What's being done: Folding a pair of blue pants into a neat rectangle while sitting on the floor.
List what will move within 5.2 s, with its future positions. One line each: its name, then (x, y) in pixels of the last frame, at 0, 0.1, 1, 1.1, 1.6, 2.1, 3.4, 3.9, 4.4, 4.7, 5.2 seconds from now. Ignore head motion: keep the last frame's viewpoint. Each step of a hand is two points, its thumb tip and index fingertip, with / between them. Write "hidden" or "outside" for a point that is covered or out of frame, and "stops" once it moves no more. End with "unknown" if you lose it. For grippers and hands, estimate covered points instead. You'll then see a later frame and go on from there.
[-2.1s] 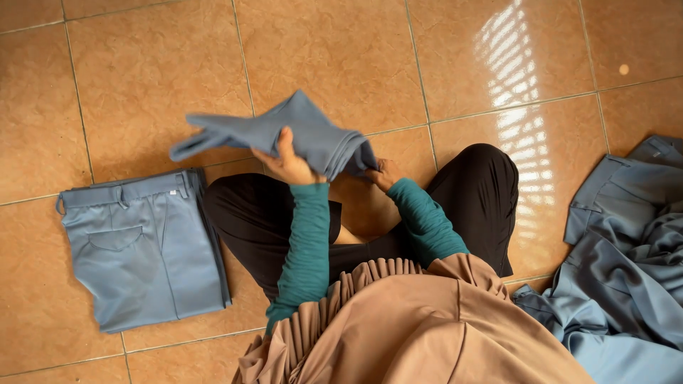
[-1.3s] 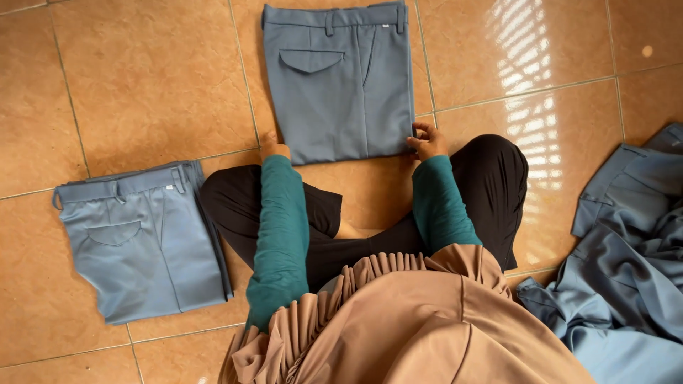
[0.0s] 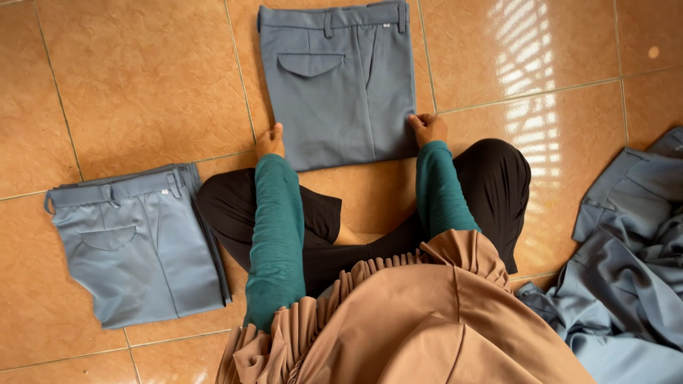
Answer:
blue pants: (339, 87) (341, 87) (346, 83) (346, 83) (355, 85) (320, 87) (150, 240) (147, 245) stops
left hand: (280, 123)/(278, 133) (281, 121)/(278, 126) (307, 98)/(289, 81) (303, 98)/(276, 81) (313, 98)/(301, 109) (254, 75)/(245, 76) (104, 241)/(63, 248) (168, 204)/(140, 204) (171, 202)/(140, 203) (179, 175)/(143, 171) (214, 152)/(184, 139)
right hand: (409, 115)/(413, 117) (417, 110)/(421, 113) (385, 103)/(403, 81) (392, 98)/(405, 78) (399, 82)/(413, 79) (348, 65)/(354, 61) (189, 205)/(179, 170) (174, 198)/(154, 177) (171, 198)/(151, 177) (180, 171)/(166, 146) (220, 147)/(215, 118)

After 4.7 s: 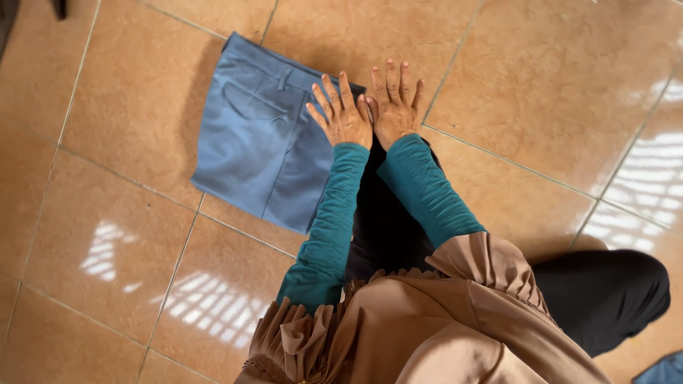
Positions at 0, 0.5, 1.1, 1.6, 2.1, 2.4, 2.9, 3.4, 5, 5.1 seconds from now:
left hand: (360, 97)/(341, 74) (406, 98)/(394, 70) (540, 144)/(545, 115) (653, 287)/(682, 276) outside outside outside (642, 320)/(633, 273) outside outside
right hand: (369, 96)/(376, 66) (411, 97)/(431, 70) (549, 148)/(579, 133) (656, 293)/outside outside outside outside outside unknown

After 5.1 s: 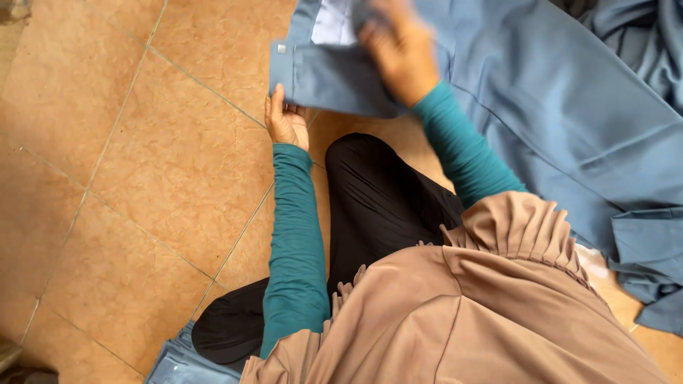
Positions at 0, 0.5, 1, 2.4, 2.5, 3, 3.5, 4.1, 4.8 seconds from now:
blue pants: (512, 96) (466, 93) (350, 108) (180, 238) (171, 247) (180, 237) (178, 235) (182, 231) (175, 236)
left hand: (281, 88)/(279, 81) (306, 121)/(293, 119) (225, 191)/(222, 199) (153, 295)/(188, 285) (142, 313)/(178, 301) (253, 216)/(240, 208) (259, 224)/(247, 213) (243, 233)/(245, 231) (221, 223)/(237, 215)
right hand: (378, 36)/(382, 33) (388, 97)/(395, 64) (274, 140)/(261, 113) (276, 215)/(263, 211) (276, 212)/(266, 211) (282, 175)/(268, 164) (298, 120)/(299, 110) (315, 121)/(333, 96) (300, 112)/(301, 98)

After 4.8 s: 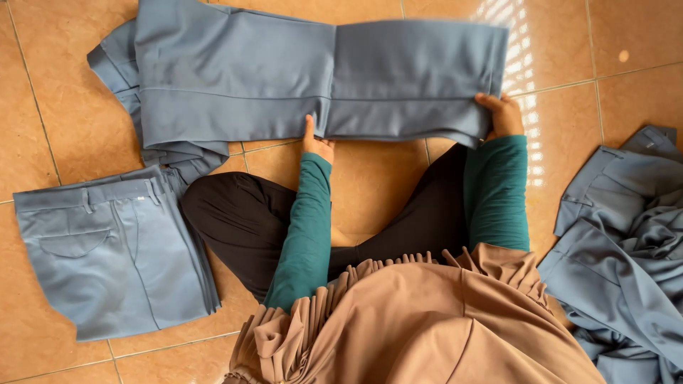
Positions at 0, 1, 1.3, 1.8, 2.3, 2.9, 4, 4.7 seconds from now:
blue pants: (288, 83) (274, 96) (275, 94) (285, 89) (289, 87) (294, 84) (283, 79) (286, 79)
left hand: (309, 111)/(316, 118) (293, 136)/(283, 120) (291, 79)/(292, 70) (272, 74)/(262, 55) (371, 147)/(377, 138) (381, 124)/(386, 112) (245, 118)/(262, 102) (243, 111)/(241, 125)
right hand: (475, 94)/(482, 86) (442, 109)/(456, 95) (438, 121)/(453, 105) (456, 103)/(474, 92) (459, 98)/(468, 88) (490, 91)/(483, 61) (457, 87)/(463, 86) (455, 90)/(460, 88)

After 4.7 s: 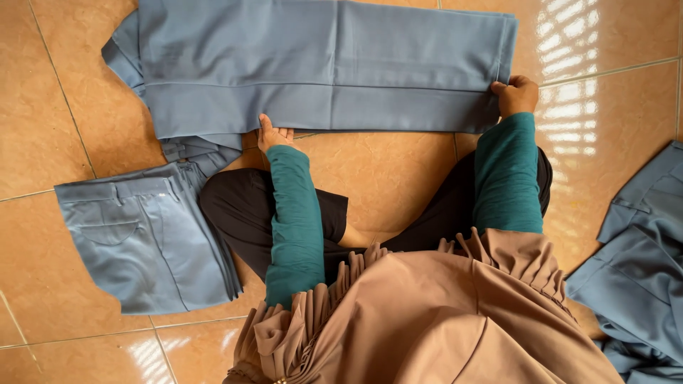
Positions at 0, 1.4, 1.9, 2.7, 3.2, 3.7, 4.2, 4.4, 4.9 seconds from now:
blue pants: (304, 73) (363, 73) (354, 75) (335, 75) (335, 75) (335, 75) (398, 78) (409, 79) (407, 83)
left hand: (259, 112)/(259, 123) (420, 103)/(419, 88) (497, 95)/(495, 84) (366, 80)/(343, 42) (395, 88)/(386, 61) (376, 118)/(362, 94) (404, 138)/(411, 123) (348, 120)/(356, 107) (270, 124)/(261, 118)
right hand: (493, 84)/(500, 81) (620, 58)/(606, 28) (514, 29)/outside (416, 75)/(424, 50) (487, 52)/(512, 35) (496, 75)/(508, 55) (613, 69)/(608, 58) (570, 78)/(567, 47) (344, 152)/(324, 130)

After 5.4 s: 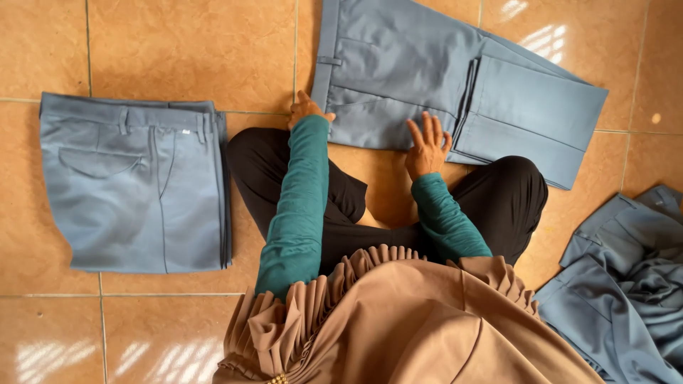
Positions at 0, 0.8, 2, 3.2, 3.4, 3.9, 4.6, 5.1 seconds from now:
blue pants: (454, 91) (402, 74) (408, 76) (389, 86) (388, 85) (448, 103) (400, 102) (422, 89)
left hand: (332, 116)/(300, 95) (354, 84)/(357, 81) (414, 85)/(422, 68) (423, 116)/(421, 89) (418, 150)/(409, 119) (419, 175)/(429, 142) (426, 192)/(418, 192) (340, 115)/(334, 106)
right hand: (416, 148)/(409, 122) (437, 114)/(430, 102) (468, 118)/(464, 108) (516, 128)/(542, 115) (509, 137)/(524, 133) (604, 128)/(609, 108) (406, 152)/(425, 124) (440, 131)/(456, 105)

